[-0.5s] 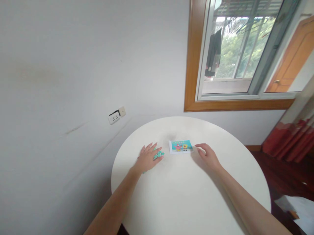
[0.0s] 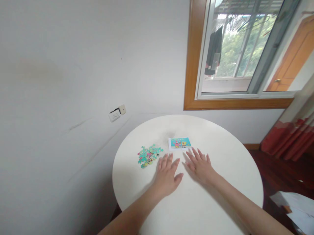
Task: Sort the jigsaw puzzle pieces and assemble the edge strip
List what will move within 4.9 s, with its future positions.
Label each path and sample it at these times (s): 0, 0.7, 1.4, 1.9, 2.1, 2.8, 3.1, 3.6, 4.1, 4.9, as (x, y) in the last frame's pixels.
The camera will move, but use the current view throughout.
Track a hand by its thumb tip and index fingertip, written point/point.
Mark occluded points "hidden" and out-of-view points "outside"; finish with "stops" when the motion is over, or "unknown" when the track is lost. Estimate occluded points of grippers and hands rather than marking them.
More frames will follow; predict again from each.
pile of jigsaw puzzle pieces: (149, 155) (149, 155) (149, 155) (149, 155) (149, 155) (156, 158) (163, 164) (179, 170) (185, 171) (181, 171)
left hand: (183, 175)/(180, 160) (181, 173)/(179, 161) (181, 171)/(179, 156) (146, 147)/(149, 144) (150, 149)/(153, 145) (161, 160)/(164, 152) (167, 167)/(171, 158) (184, 175)/(188, 164) (191, 173)/(194, 166) (171, 158)/(173, 153)
right hand: (186, 162)/(187, 152) (185, 169)/(187, 157) (186, 168)/(188, 158) (193, 162)/(190, 159) (192, 163)/(190, 159) (192, 163)/(190, 160) (192, 163)/(189, 159) (192, 161)/(189, 157) (193, 159)/(190, 156) (194, 158)/(190, 157)

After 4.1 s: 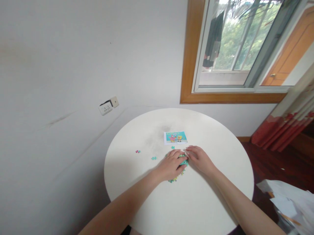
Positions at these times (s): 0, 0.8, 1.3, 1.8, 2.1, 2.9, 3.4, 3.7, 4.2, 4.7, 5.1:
pile of jigsaw puzzle pieces: (180, 165) (176, 165) (176, 165) (177, 165) (176, 165) (176, 165) (178, 162) (175, 159) stops
left hand: (186, 167)/(189, 160) (166, 153)/(168, 147) (157, 165)/(155, 154) (170, 173)/(169, 160) (166, 166)/(168, 157) (167, 152)/(173, 148) (175, 168)/(180, 158) (172, 163)/(177, 155) (172, 163)/(173, 160) (175, 167)/(174, 162) (172, 161)/(173, 162)
right hand: (188, 154)/(185, 150) (189, 153)/(185, 151) (188, 153)/(185, 150) (184, 153)/(175, 148) (180, 151)/(172, 148) (186, 150)/(180, 148) (190, 155)/(184, 152) (189, 156)/(184, 153) (190, 158)/(183, 156) (186, 158)/(182, 155) (177, 165)/(173, 164)

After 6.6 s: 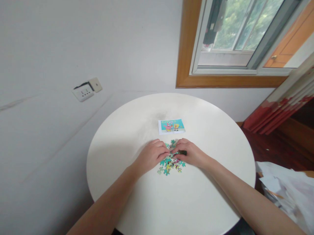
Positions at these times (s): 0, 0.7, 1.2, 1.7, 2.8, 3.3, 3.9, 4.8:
teal jigsaw piece: hidden (171, 144) (168, 149) (172, 145) (173, 146) (179, 138) (177, 143) (187, 140)
teal jigsaw piece: hidden (162, 142) (167, 143) (168, 145) (168, 148) (169, 144) stops
left hand: (169, 154)/(170, 156) (165, 143)/(166, 146) (170, 145)/(168, 151) (173, 151)/(172, 145) (173, 150)/(172, 144) (170, 148)/(171, 142) (169, 149)/(171, 143) (170, 142)/(171, 142)
right hand: (173, 157)/(172, 156) (176, 146)/(174, 148) (169, 153)/(168, 153) (174, 145)/(176, 152) (175, 142)/(177, 148) (181, 135)/(181, 143) (179, 140)/(179, 145) (190, 136)/(190, 141)

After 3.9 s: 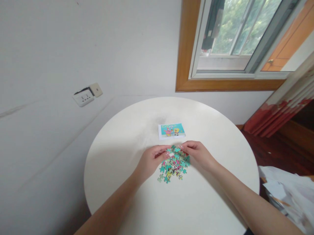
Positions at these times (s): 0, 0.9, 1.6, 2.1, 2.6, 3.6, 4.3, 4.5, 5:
teal jigsaw piece: (178, 149) (188, 145) (191, 146) hidden hidden (190, 146) stops
teal jigsaw piece: (170, 150) (171, 148) (183, 143) stops
teal jigsaw piece: hidden hidden (156, 149) (156, 149) (156, 149) (156, 149) (158, 147) (157, 147) (165, 142)
left hand: (170, 155)/(172, 148) (171, 147)/(172, 148) (183, 138)/(185, 139) (158, 145)/(163, 144) (154, 141)/(157, 141) (156, 151)/(155, 148) (156, 148)/(157, 145) (154, 147)/(155, 146) (165, 143)/(167, 143)
right hand: (179, 146)/(179, 151) (191, 142)/(191, 146) (192, 141)/(193, 143) (185, 150)/(175, 145) (183, 153)/(175, 147) (197, 144)/(186, 141) stops

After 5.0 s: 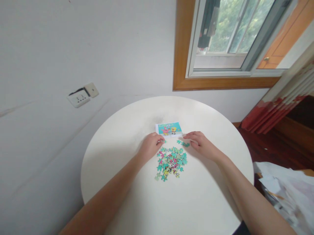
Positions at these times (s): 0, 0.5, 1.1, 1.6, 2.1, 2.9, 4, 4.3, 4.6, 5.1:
teal jigsaw piece: (162, 142) (176, 141) stops
teal and pink jigsaw piece: hidden hidden hidden hidden hidden (168, 155) (151, 161) (151, 162) hidden hidden
light green jigsaw piece: hidden hidden hidden hidden hidden (173, 155) (183, 140) hidden hidden hidden
left hand: (162, 142)/(164, 142) (173, 140)/(175, 141) (161, 153)/(163, 152) (165, 164)/(167, 159) (165, 165)/(167, 159) (173, 159)/(170, 157) (150, 159)/(149, 159) (158, 149)/(160, 148) (168, 154)/(172, 152) (169, 154)/(171, 153)
right hand: (192, 142)/(183, 139) (192, 142)/(183, 139) (187, 149)/(181, 150) (173, 162)/(168, 156) (174, 162)/(175, 159) (172, 154)/(177, 161) (183, 141)/(182, 147) (184, 149)/(180, 148) (183, 153)/(180, 151) (184, 153)/(182, 154)

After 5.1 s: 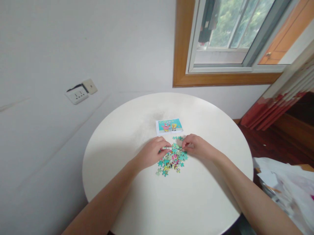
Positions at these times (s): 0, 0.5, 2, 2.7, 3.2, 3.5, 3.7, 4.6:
teal jigsaw piece: (183, 149) (188, 139) hidden hidden hidden hidden hidden hidden
light green jigsaw piece: hidden hidden (182, 146) (191, 135) hidden hidden hidden hidden
teal jigsaw piece: hidden hidden hidden hidden hidden (183, 152) (183, 152) (189, 140)
right hand: (184, 149)/(182, 150) (189, 136)/(188, 138) (185, 148)/(182, 147) (193, 136)/(192, 138) (190, 141)/(188, 141) (185, 157)/(181, 153) (185, 157)/(182, 154) (191, 144)/(191, 145)

